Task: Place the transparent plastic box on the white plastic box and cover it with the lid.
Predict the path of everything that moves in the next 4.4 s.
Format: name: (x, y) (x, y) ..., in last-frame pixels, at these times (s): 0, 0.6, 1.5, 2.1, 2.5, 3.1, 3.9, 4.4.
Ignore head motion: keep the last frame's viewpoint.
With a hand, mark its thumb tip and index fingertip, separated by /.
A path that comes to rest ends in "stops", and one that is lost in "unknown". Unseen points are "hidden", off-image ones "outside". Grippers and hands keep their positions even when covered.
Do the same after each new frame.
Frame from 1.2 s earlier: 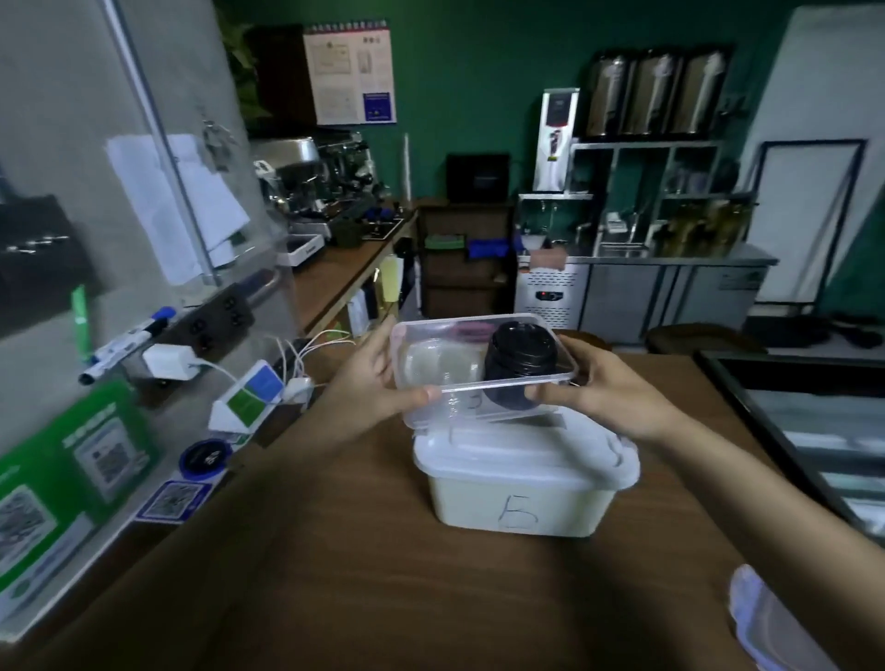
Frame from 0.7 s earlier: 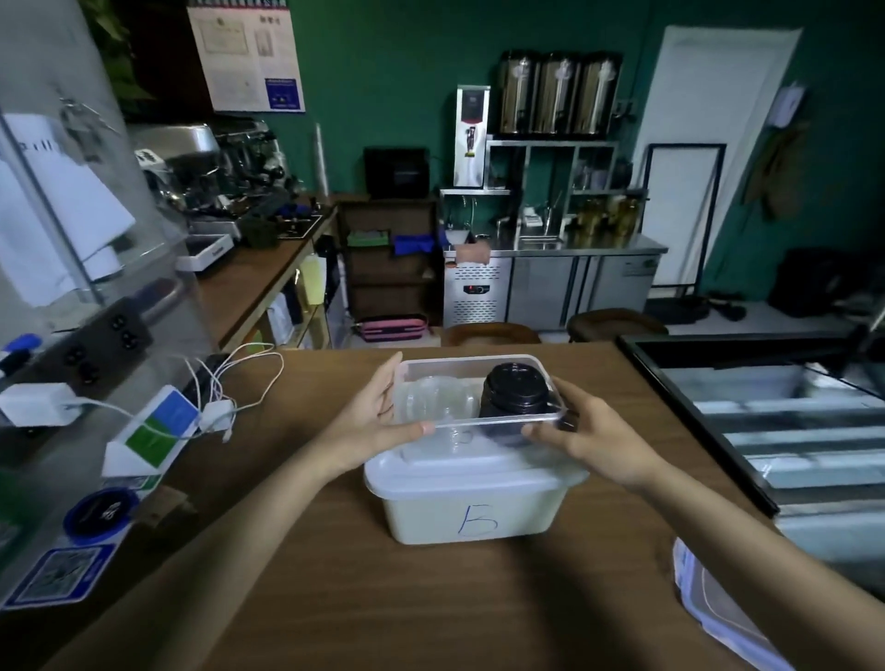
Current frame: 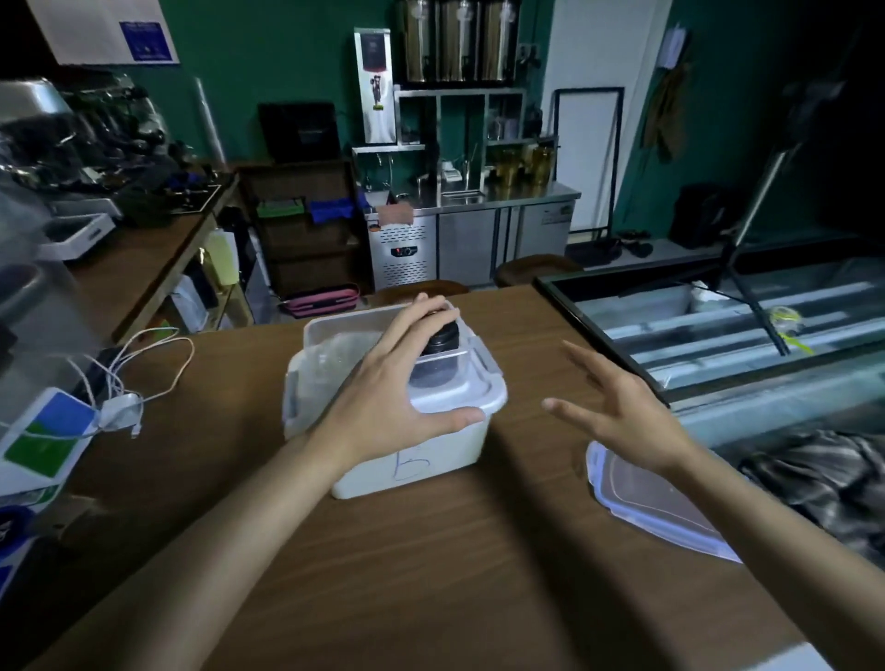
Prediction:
clear lid with blue rim: (657, 498) (702, 486) (700, 382) (517, 313) (392, 319) (387, 324) (391, 331) (390, 331)
left hand: (480, 412)/(459, 310) (620, 525)/(627, 467) (603, 370)/(610, 361) (405, 277)/(406, 273) (313, 284)/(316, 290) (328, 310)/(322, 309) (319, 320)/(315, 304) (315, 317)/(313, 319)
right hand: (549, 408)/(565, 341) (685, 541)/(663, 464) (683, 370)/(687, 351) (542, 272)/(544, 237) (440, 282)/(448, 273) (438, 294)/(440, 293) (451, 307)/(442, 303) (449, 305)/(445, 307)

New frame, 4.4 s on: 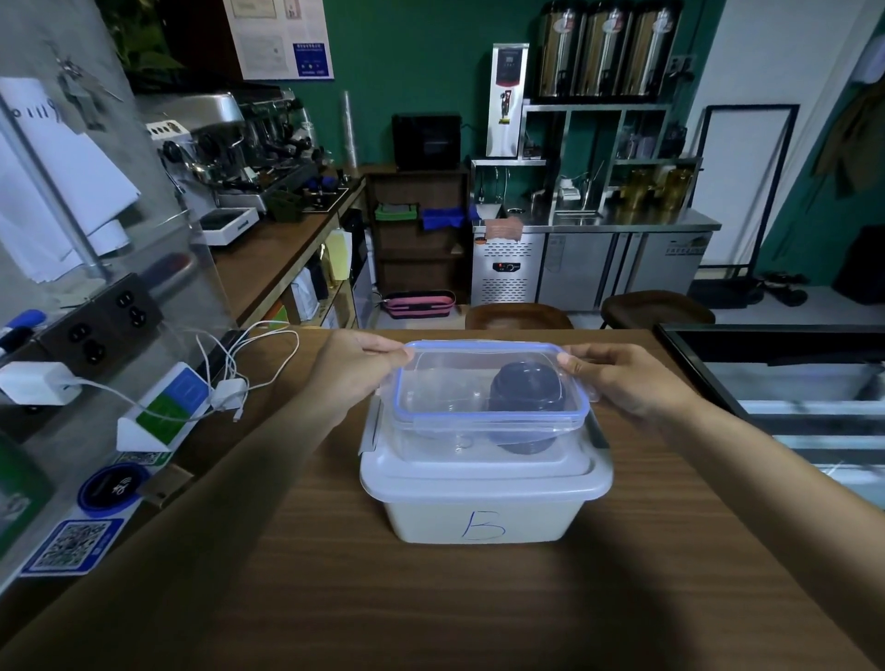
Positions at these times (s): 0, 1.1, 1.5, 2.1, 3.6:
left hand: (411, 348)/(408, 348) (411, 356)/(390, 375) (410, 377)/(394, 377) (441, 363)/(415, 326) (470, 434)/(464, 346)
right hand: (559, 359)/(552, 358) (557, 368)/(565, 374) (553, 385)/(565, 376) (542, 393)/(559, 337) (500, 439)/(501, 343)

